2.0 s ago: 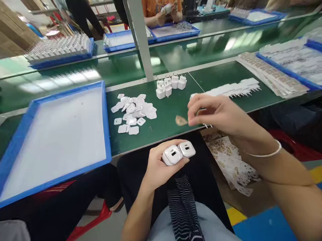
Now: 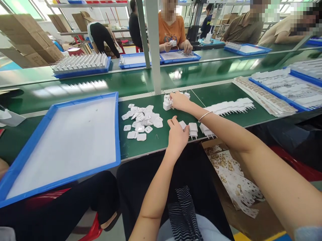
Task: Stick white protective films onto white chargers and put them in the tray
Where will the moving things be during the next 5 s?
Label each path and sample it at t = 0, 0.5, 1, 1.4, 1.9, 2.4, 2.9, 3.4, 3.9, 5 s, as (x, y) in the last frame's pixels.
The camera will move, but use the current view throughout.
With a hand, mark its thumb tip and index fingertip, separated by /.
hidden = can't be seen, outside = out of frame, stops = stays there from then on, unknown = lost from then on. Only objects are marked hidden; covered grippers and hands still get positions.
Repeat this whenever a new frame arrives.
white USB charger: (173, 102) (183, 105) (184, 132) (181, 142) (177, 153) (165, 140) (162, 151) (152, 151) (164, 148) (178, 160)
white USB charger: (167, 105) (167, 105) (167, 105) (167, 105) (167, 105) (167, 105) (166, 106) (165, 110) (176, 140) (189, 152)
left hand: (188, 126)/(179, 117) (181, 132)/(184, 127) (190, 139)/(184, 124) (189, 152)/(181, 136) (183, 161)/(182, 149) (172, 144)/(164, 135) (175, 156)/(170, 146) (169, 147)/(165, 138) (184, 148)/(174, 130) (196, 164)/(190, 150)
right hand: (172, 106)/(170, 100) (183, 107)/(191, 104) (187, 138)/(183, 136) (192, 148)/(188, 147) (225, 132)/(225, 134) (229, 164)/(232, 162) (169, 106)/(167, 96) (169, 112)/(173, 110) (182, 137)/(177, 144) (197, 152)/(198, 158)

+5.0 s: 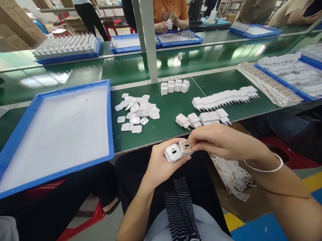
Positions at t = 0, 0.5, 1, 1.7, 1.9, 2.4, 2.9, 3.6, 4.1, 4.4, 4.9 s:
white USB charger: (173, 153) (171, 147) (174, 150) (179, 152) (176, 150) (164, 126) (155, 129) (166, 126) stops
white USB charger: (186, 147) (190, 136) (195, 138) (201, 141) (200, 139) (178, 126) stops
white USB charger: (178, 85) (178, 85) (178, 85) (178, 85) (178, 85) (178, 85) (178, 85) (177, 86) (185, 97) (176, 132) (173, 145)
white USB charger: (185, 86) (185, 86) (185, 86) (185, 86) (185, 86) (185, 86) (185, 86) (183, 88) (184, 82) (187, 119) (188, 138)
left hand: (192, 158)/(187, 143) (191, 149)/(185, 135) (192, 151)/(187, 139) (195, 154)/(191, 141) (194, 152)/(188, 140) (174, 125)/(167, 125) (162, 122)/(142, 115) (162, 126)/(151, 116) (190, 122)/(169, 104) (195, 126)/(184, 112) (194, 146)/(190, 132)
right hand: (194, 145)/(195, 152) (193, 143)/(190, 145) (198, 141)/(201, 145) (202, 129)/(200, 136) (255, 92)/(256, 92) (227, 155)/(230, 155) (234, 140)/(239, 139) (176, 91)/(174, 80) (189, 86)/(184, 86) (191, 128)/(185, 120) (203, 142)/(200, 142)

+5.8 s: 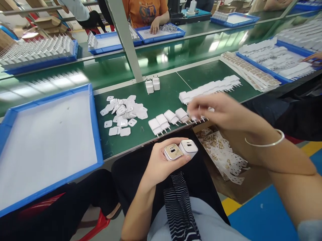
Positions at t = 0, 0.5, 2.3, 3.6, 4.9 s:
white USB charger: (173, 152) (167, 148) (165, 149) hidden (166, 97)
white USB charger: (189, 147) hidden hidden hidden (173, 96)
left hand: (193, 158)/(188, 141) (191, 161)/(184, 145) (187, 153)/(178, 149) unknown
right hand: (191, 111)/(196, 118) (179, 148)/(176, 151) (177, 142)/(174, 151) unknown

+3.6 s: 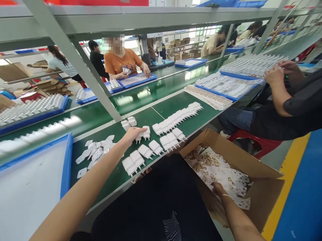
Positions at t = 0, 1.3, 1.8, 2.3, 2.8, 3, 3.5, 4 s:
white USB charger: (126, 125) (126, 125) (125, 122) (122, 123) (133, 163) (125, 179) (128, 187) (130, 181)

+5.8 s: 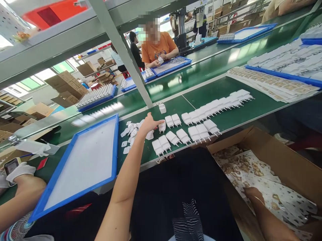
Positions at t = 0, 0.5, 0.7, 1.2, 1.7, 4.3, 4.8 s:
white USB charger: (163, 108) (161, 104) (161, 119) (157, 156) (150, 159) (157, 112) (157, 112)
left hand: (164, 122)/(152, 113) (169, 104)/(165, 101) (169, 120)/(165, 111) (171, 171)/(162, 144) (161, 170)/(153, 148) (127, 170)/(136, 164) unknown

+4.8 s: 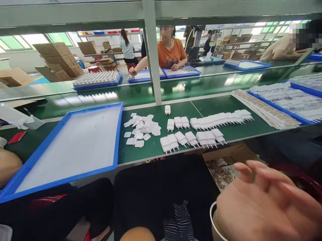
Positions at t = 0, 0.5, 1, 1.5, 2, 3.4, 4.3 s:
white USB charger: (165, 144) (165, 144) (161, 142) (171, 151) (153, 179) (123, 180) (133, 180)
white USB charger: (173, 141) (173, 141) (167, 139) (185, 152) (167, 175) (133, 170) (142, 170)
right hand: (256, 213)/(261, 178) (159, 147)/(171, 135) (161, 147)/(166, 132) (190, 151)/(173, 146) (170, 182)/(157, 172) (146, 158)/(144, 154) (140, 154)/(134, 161)

